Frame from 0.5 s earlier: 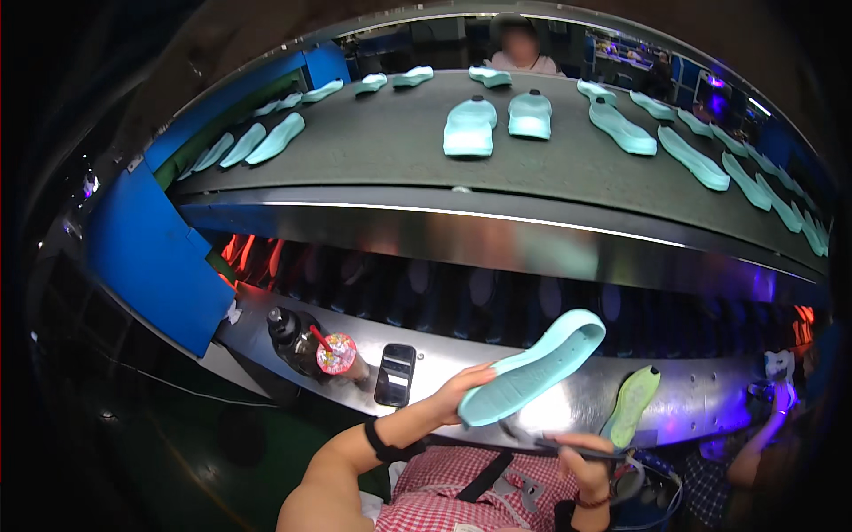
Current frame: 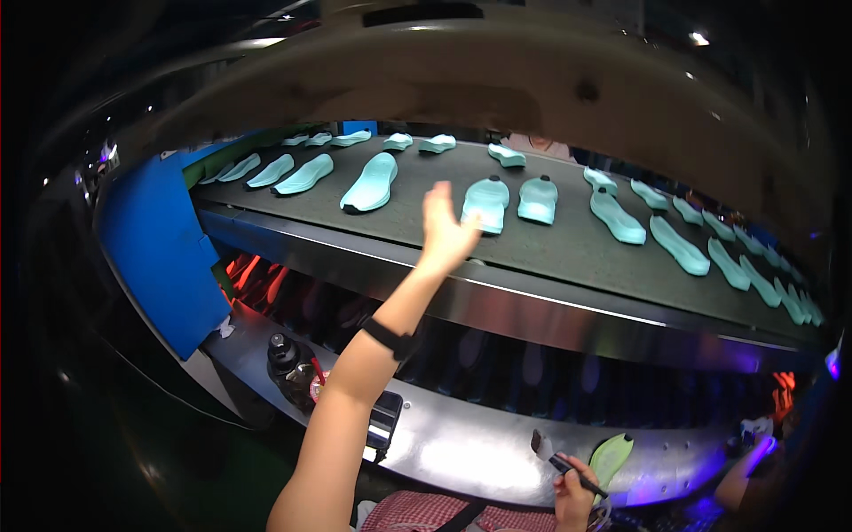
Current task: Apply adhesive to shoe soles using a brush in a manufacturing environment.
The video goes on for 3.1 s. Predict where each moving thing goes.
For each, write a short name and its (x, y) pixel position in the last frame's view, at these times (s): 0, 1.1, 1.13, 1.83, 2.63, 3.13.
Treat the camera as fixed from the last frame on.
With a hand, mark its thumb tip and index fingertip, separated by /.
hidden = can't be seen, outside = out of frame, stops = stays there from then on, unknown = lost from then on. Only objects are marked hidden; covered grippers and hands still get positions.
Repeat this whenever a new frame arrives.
light blue shoe sole: (486, 205) (506, 466) (508, 466) (504, 458) (489, 413) (549, 445)
black glue brush with hose: (568, 469) (556, 456) (557, 453) (530, 489) (537, 503) (548, 499)
left hand: (474, 219)/(453, 195) (478, 427)/(525, 447) (483, 430)/(528, 450) (478, 419)/(528, 435) (448, 386)/(513, 395) (503, 436)/(529, 441)
right hand: (572, 472)/(572, 459) (548, 455)/(548, 447) (548, 450)/(549, 443) (512, 492)/(514, 477) (521, 508)/(521, 495) (531, 504)/(532, 488)

